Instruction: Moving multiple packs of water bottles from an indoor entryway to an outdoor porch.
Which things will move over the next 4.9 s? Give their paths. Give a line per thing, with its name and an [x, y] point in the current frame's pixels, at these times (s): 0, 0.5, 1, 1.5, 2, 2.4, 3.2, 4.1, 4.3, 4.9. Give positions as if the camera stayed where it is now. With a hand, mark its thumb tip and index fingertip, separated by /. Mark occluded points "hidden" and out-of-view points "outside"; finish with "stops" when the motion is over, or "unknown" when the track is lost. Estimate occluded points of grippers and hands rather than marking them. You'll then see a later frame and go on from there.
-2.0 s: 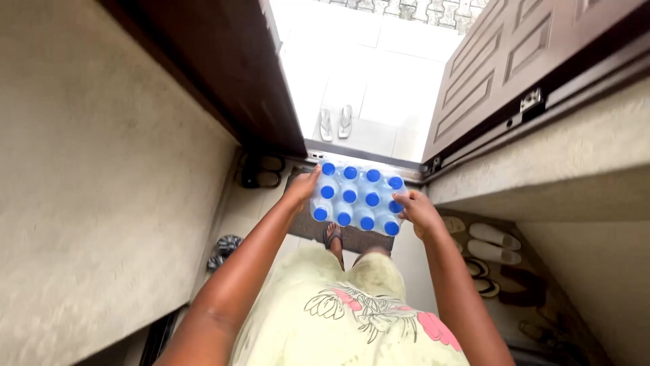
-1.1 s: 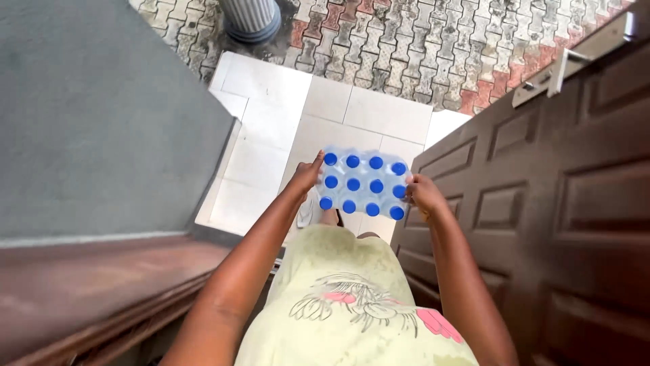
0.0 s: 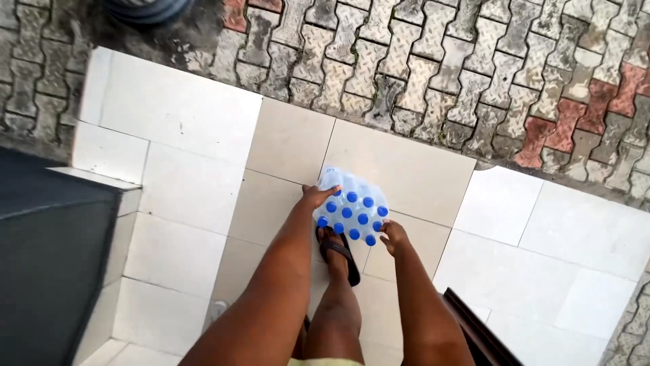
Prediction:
pack of blue-capped water bottles: [351, 208] [338, 210] [338, 210] hidden hidden hidden hidden hidden hidden hidden
left hand: [341, 191]/[320, 193] [319, 221]/[320, 220] outside outside outside outside outside outside outside outside
right hand: [381, 221]/[380, 222] [354, 234]/[356, 227] outside outside outside outside outside outside outside outside

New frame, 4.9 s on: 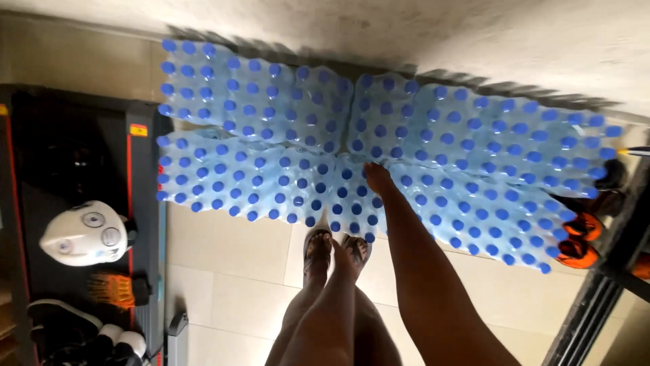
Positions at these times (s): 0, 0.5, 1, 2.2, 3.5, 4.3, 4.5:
pack of blue-capped water bottles: [354, 198] [351, 203] [343, 297] outside outside outside outside
left hand: [333, 223]/[345, 226] [338, 244]/[359, 245] [292, 289]/[317, 305] outside outside outside outside
right hand: [366, 162]/[367, 166] [356, 175]/[371, 171] [398, 283]/[392, 272] outside outside outside outside

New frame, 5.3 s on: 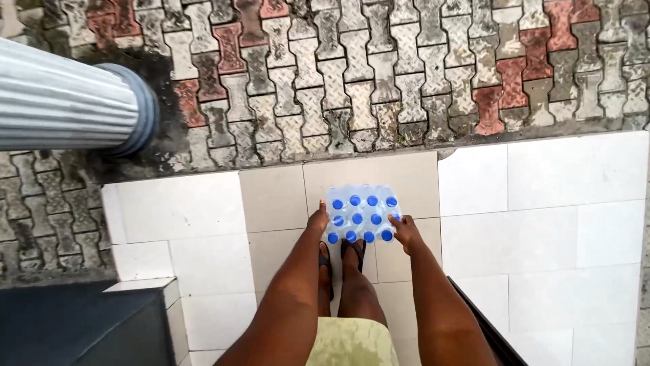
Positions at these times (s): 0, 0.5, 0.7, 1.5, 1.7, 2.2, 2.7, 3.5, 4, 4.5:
left hand: [324, 199]/[329, 221] [339, 200]/[335, 204] [327, 212]/[328, 213] outside outside outside outside outside outside outside
right hand: [389, 217]/[395, 221] [390, 219]/[402, 218] [386, 223]/[393, 222] outside outside outside outside outside outside outside

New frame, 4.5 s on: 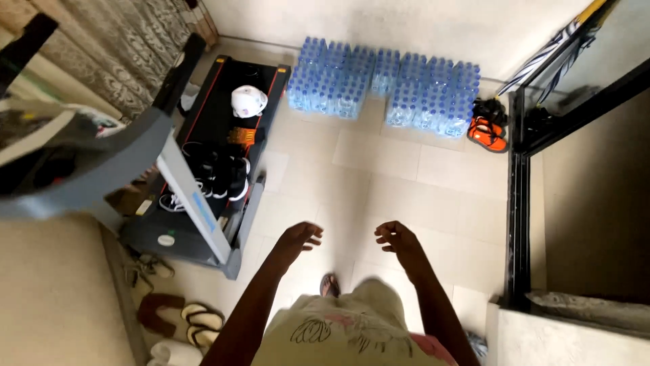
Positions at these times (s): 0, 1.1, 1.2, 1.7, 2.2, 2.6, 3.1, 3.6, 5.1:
pack of blue-capped water bottles: [349, 101] [349, 101] [349, 101] [349, 101] [348, 102] [366, 84] [382, 56] [360, 121] outside
left hand: [313, 231]/[319, 235] [333, 58]/[337, 63] [333, 70]/[336, 74] [336, 107]/[342, 112] [334, 96]/[338, 102] [352, 58]/[349, 68] [387, 21]/[380, 30] [400, 96]/[387, 101] outside
right hand: [384, 229]/[380, 232] [366, 45]/[365, 50] [358, 65]/[359, 70] [349, 79]/[350, 84] [353, 84]/[362, 91] [388, 80]/[385, 87] [404, 57]/[394, 62] [357, 138]/[347, 135] outside

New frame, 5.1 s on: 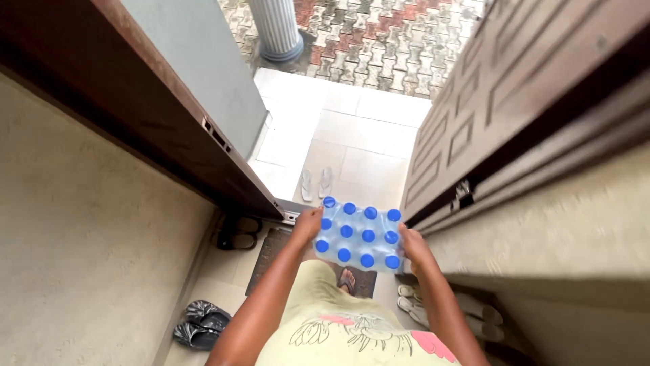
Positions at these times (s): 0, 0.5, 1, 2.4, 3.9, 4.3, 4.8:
pack of blue-capped water bottles: [359, 236] [355, 136] [369, 78] [375, 112] hidden hidden hidden
left hand: [323, 209]/[323, 217] [326, 103]/[327, 114] [346, 53]/[345, 65] [362, 103]/[359, 106] [341, 124]/[336, 125] [357, 197]/[353, 201] [272, 352]/[268, 357]
right hand: [400, 224]/[393, 236] [392, 119]/[386, 133] [398, 71]/[394, 81] [386, 116]/[389, 118] [332, 106]/[330, 108] [312, 180]/[315, 183] [235, 345]/[239, 347]

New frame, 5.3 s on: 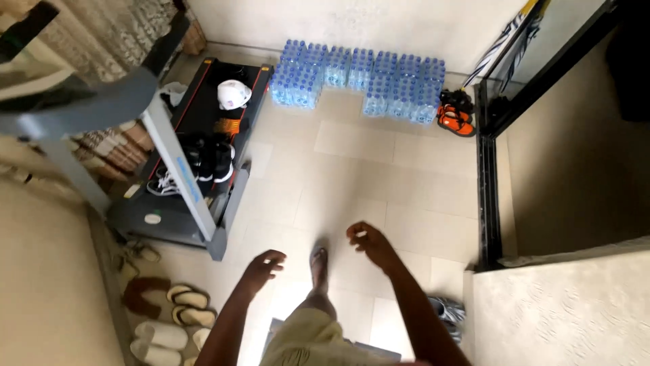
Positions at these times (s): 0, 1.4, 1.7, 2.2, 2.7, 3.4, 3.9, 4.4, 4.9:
pack of blue-capped water bottles: [377, 101] [377, 101] [377, 101] [374, 101] [365, 104] [409, 44] [411, 81] [366, 185] [317, 318]
left hand: [282, 259]/[286, 258] [356, 56]/[355, 59] [367, 82]/[367, 85] [361, 93]/[363, 101] [347, 96]/[355, 101] outside/[402, 2] [454, 35]/[434, 34] [428, 175]/[410, 163] outside/[364, 346]
right hand: [352, 236]/[351, 235] [390, 47]/[390, 51] [385, 71]/[385, 77] [369, 82]/[375, 86] [375, 83]/[381, 91] [428, 51]/[425, 55] [413, 96]/[401, 94] [341, 194]/[340, 185] [268, 323]/[280, 315]

